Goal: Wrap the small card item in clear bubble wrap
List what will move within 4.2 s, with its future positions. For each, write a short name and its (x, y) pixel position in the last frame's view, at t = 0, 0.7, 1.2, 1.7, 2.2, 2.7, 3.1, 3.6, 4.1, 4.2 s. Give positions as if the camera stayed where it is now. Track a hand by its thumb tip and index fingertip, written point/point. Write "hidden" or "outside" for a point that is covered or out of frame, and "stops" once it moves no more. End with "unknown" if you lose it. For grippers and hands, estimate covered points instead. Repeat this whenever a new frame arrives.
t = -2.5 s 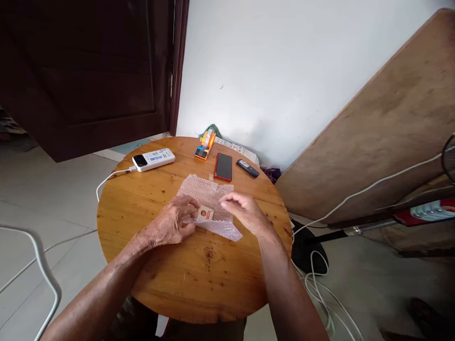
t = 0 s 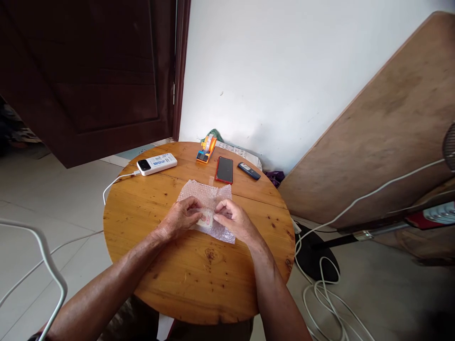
left hand: (201, 213)/(201, 211) (202, 212)/(202, 209) (182, 208)/(184, 203) (183, 212)/(175, 208) (197, 212)/(189, 214) (197, 218)/(202, 223) (200, 221)/(207, 222) (202, 222)/(210, 224) stops
right hand: (216, 216)/(217, 213) (203, 224)/(203, 219) (203, 224)/(201, 217) (203, 224)/(196, 210) (201, 224)/(195, 214) (201, 222)/(201, 207) (214, 220)/(210, 204) (218, 216)/(214, 213) (227, 225)/(233, 217) (223, 224)/(231, 214)

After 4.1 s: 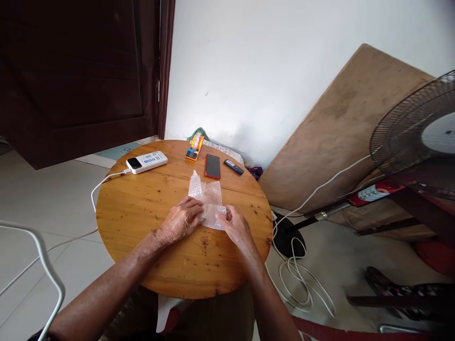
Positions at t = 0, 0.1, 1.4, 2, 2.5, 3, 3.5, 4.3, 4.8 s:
clear bubble wrap sheet: (208, 202) (207, 202) (198, 196) (199, 194) (201, 198) (202, 199) (201, 199) (202, 196) (202, 193)
left hand: (197, 214)/(205, 214) (197, 215)/(205, 214) (197, 215)/(206, 207) (198, 210)/(197, 211) (198, 210)/(197, 210) (199, 211)/(203, 202) (198, 210)/(204, 198) (199, 211)/(205, 205) (197, 208)/(200, 202)
right hand: (218, 214)/(223, 208) (215, 214)/(221, 205) (208, 205)/(203, 199) (203, 216)/(199, 196) (218, 203)/(209, 195) (214, 195)/(205, 195) (204, 196)/(201, 188) (202, 192)/(202, 187) (201, 191)/(200, 191)

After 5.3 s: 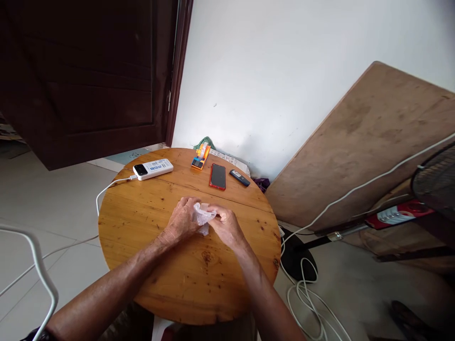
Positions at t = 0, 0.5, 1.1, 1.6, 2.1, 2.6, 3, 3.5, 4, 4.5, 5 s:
clear bubble wrap sheet: (203, 217) (202, 226) (200, 226) (201, 221) (200, 222) stops
left hand: (201, 218)/(200, 202) (201, 225)/(201, 219) (205, 219)/(207, 216) (207, 221)/(207, 208) (207, 222)/(208, 209) (207, 225)/(210, 211) (208, 225)/(211, 212) (206, 218)/(206, 210) (204, 218)/(202, 203) (203, 217)/(202, 202) (203, 214)/(202, 203)
right hand: (206, 214)/(201, 214) (205, 232)/(197, 219) (206, 217)/(203, 225) (204, 224)/(204, 214) (203, 227)/(203, 215) (199, 228)/(200, 219) (203, 227)/(212, 203) (204, 223)/(212, 204) (211, 210)/(211, 202) (207, 207)/(208, 198) (208, 213)/(204, 202)

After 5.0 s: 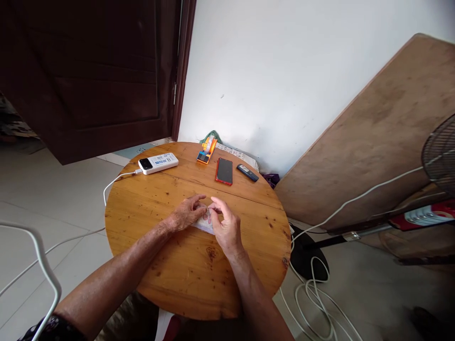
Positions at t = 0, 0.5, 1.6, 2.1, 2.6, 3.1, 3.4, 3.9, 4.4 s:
left hand: (208, 209)/(207, 198) (205, 213)/(205, 196) (204, 213)/(206, 199) (204, 213)/(206, 199) (204, 213)/(206, 200) (196, 202)/(197, 194) (203, 209)/(202, 197) (196, 200)/(197, 195) (201, 207)/(200, 200)
right hand: (213, 209)/(209, 197) (210, 210)/(204, 200) (214, 223)/(202, 217) (223, 220)/(214, 212) (212, 225)/(201, 210) (210, 226)/(215, 200) (210, 226)/(213, 202) (211, 222)/(212, 206) (212, 219)/(209, 215)

